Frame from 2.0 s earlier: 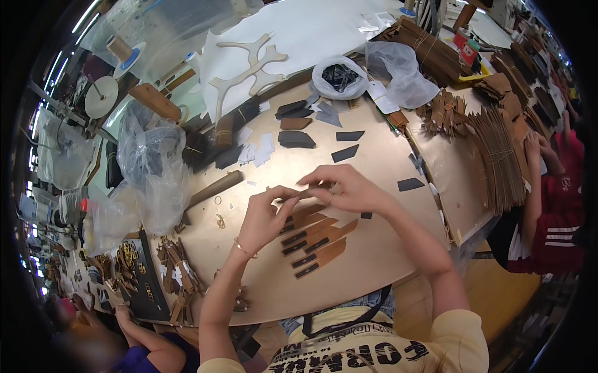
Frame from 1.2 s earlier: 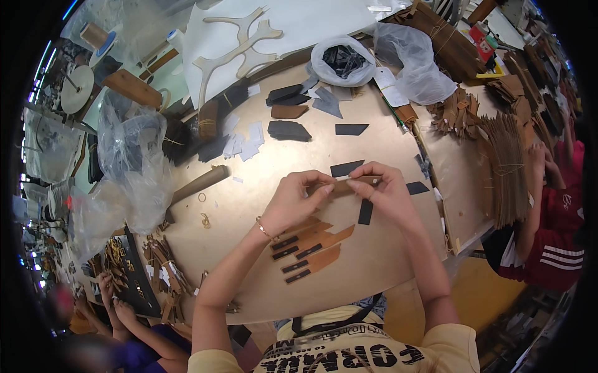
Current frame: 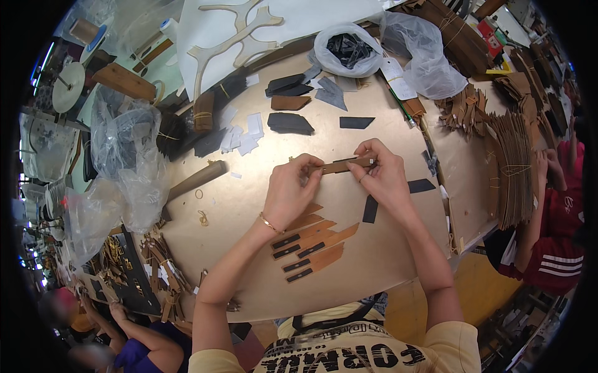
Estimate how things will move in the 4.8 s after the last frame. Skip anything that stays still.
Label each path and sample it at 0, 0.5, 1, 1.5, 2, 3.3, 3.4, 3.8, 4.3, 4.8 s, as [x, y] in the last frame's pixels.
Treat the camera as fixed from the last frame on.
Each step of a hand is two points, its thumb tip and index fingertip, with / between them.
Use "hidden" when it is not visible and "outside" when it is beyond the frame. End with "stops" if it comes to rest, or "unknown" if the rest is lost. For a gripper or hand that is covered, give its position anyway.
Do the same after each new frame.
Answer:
brown leather strap: [336, 167] [340, 166] [344, 166] [343, 166] [331, 166] [348, 157] [348, 158] [348, 157] [337, 167] [329, 169]
small white tab: hidden hidden hidden hidden hidden [328, 162] [328, 162] [332, 159] [334, 150] [333, 160]
left hand: [319, 171]/[321, 164] [322, 182]/[329, 166] [311, 186]/[329, 164] [311, 186]/[329, 165] [323, 168]/[321, 152] [331, 169]/[323, 155] [331, 169]/[321, 154] [334, 169]/[319, 142] [345, 173]/[331, 136] [320, 184]/[318, 176]
right hand: [354, 165]/[360, 155] [352, 165]/[359, 154] [364, 161]/[370, 141] [368, 167]/[370, 152] [332, 180]/[334, 159] [347, 157]/[350, 139] [347, 157]/[350, 139] [348, 156]/[352, 138] [347, 153]/[342, 145] [348, 158]/[341, 149]

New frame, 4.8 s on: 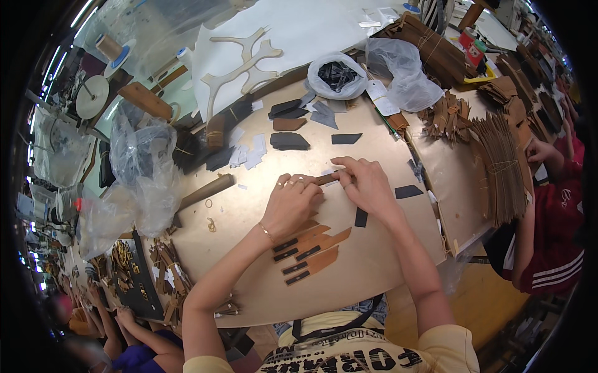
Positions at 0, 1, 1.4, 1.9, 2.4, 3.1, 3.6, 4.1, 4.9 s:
brown leather strap: [323, 180] [330, 176] [336, 169] [274, 264] [209, 295] [209, 295] hidden hidden hidden
brown leather strap: [292, 218] [292, 218] [292, 218] [292, 218] [292, 218] [305, 204] [300, 185] [333, 204] [327, 186]
black angled piece: [346, 139] [346, 139] [346, 139] [346, 139] [346, 139] [346, 139] [341, 138] [337, 177] [337, 177]
small white tab: [328, 173] [334, 171] [290, 212] [240, 260] [203, 294] hidden hidden hidden hidden
left hand: [317, 195]/[315, 188] [203, 169]/[196, 173] [268, 220]/[249, 192] [284, 270]/[278, 259] [207, 302]/[190, 298] [291, 215]/[292, 203] [287, 199]/[289, 192] [317, 210]/[322, 213] [315, 189]/[314, 185]
right hand: [340, 171]/[335, 163] [337, 177]/[334, 160] [343, 169]/[350, 157] [293, 263]/[285, 244] [304, 245]/[298, 228] [319, 220]/[315, 199] [341, 163]/[347, 140] [357, 194]/[350, 173] [341, 180]/[345, 168]

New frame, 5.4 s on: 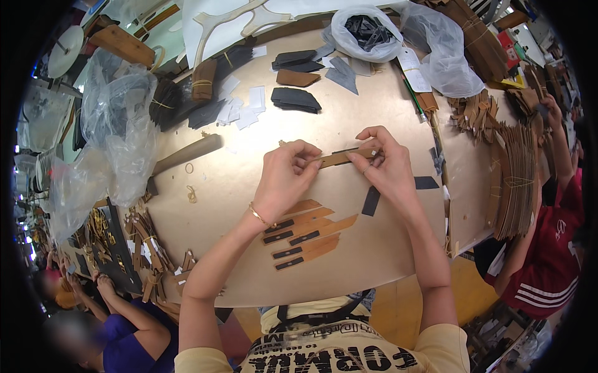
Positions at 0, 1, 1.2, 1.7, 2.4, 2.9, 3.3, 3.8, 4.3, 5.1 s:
brown leather strap: [333, 159] [341, 156] [346, 156] [345, 155] [334, 155] [341, 152] [344, 151] [344, 148] stops
left hand: [318, 162]/[318, 156] [317, 175]/[328, 155] [316, 175]/[327, 155] [315, 175]/[326, 155] [316, 160]/[325, 146] [325, 156]/[329, 145] [326, 170]/[331, 156] [318, 159]/[318, 153] [249, 128]/[249, 123] [316, 160]/[321, 152]
right hand: [352, 156]/[360, 139] [355, 154]/[366, 136] [370, 149]/[379, 126] [371, 148]/[381, 126] [359, 174]/[355, 151] [345, 149]/[342, 141] [351, 143]/[343, 138] [354, 136]/[345, 134] [345, 138]/[339, 135] [342, 139]/[338, 133]

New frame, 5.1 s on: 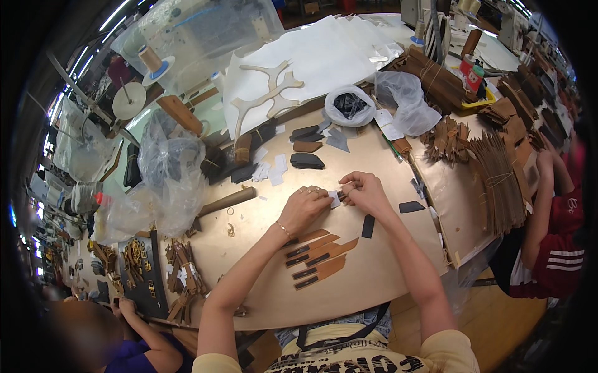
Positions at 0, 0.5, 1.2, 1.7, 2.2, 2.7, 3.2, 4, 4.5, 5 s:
brown leather strap: [343, 196] [338, 194] [365, 181] [324, 248] [206, 289] [218, 298] stops
brown leather strap: [306, 238] [306, 238] [306, 238] [306, 238] [306, 238] [304, 238] [299, 234] [297, 233] [294, 234] [289, 234]
black angled piece: [368, 227] [368, 227] [368, 227] [369, 225] [369, 224] [369, 223] [348, 204] [343, 204] stops
left hand: [326, 206]/[330, 199] [322, 205]/[334, 194] [349, 203]/[344, 193] [300, 258]/[299, 248] [209, 281]/[202, 269] [296, 247]/[293, 235] [296, 246]/[293, 238] [295, 243]/[293, 237] [297, 247]/[294, 239] [299, 246]/[297, 240]
right hand: [344, 188]/[341, 185] [349, 200]/[342, 184] [359, 186]/[363, 176] [330, 252]/[328, 239] [351, 230]/[354, 218] [375, 221]/[384, 211] [358, 206]/[370, 190] [361, 205]/[365, 197] [333, 153]/[333, 148] [312, 133]/[315, 133]

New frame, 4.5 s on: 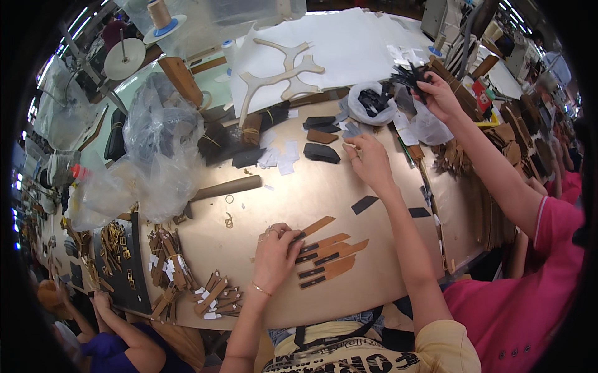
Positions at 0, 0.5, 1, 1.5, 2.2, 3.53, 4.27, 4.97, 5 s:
left hand: [301, 243]/[298, 234] [303, 242]/[300, 235] [304, 232]/[299, 223] [302, 155]/[300, 141] [316, 140]/[317, 138] [344, 203]/[353, 204] [341, 204]/[350, 206] [340, 206]/[351, 208] [345, 206]/[354, 206]
right hand: [347, 148]/[347, 142] [323, 123]/[326, 124] [324, 125]/[325, 122] [328, 126]/[324, 125] [353, 114]/[345, 103] [373, 213]/[375, 195] [356, 206]/[347, 196] [369, 193]/[366, 178] [369, 197]/[364, 182]

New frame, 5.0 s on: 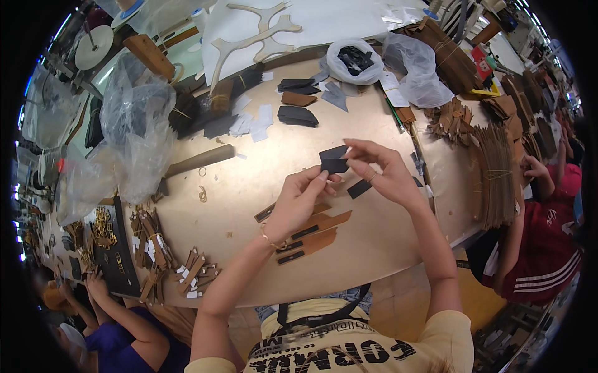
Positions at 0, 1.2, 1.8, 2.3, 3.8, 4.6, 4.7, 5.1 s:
small bunch of black angled pieces: hidden hidden hidden [292, 87] [335, 171] [339, 232] [339, 228] [326, 216]
left hand: [323, 174]/[335, 174] [302, 153]/[303, 132] [282, 113]/[283, 93] [284, 107]/[290, 94] [337, 176]/[336, 153] [337, 241]/[339, 221] [336, 237]/[341, 221] [314, 217]/[324, 215]
right hand: [351, 163]/[346, 147] [348, 152]/[349, 142] [305, 87]/[306, 86] [309, 87]/[309, 89] [349, 177]/[345, 162] [352, 239]/[347, 228] [354, 239]/[348, 228] [357, 212]/[357, 188]

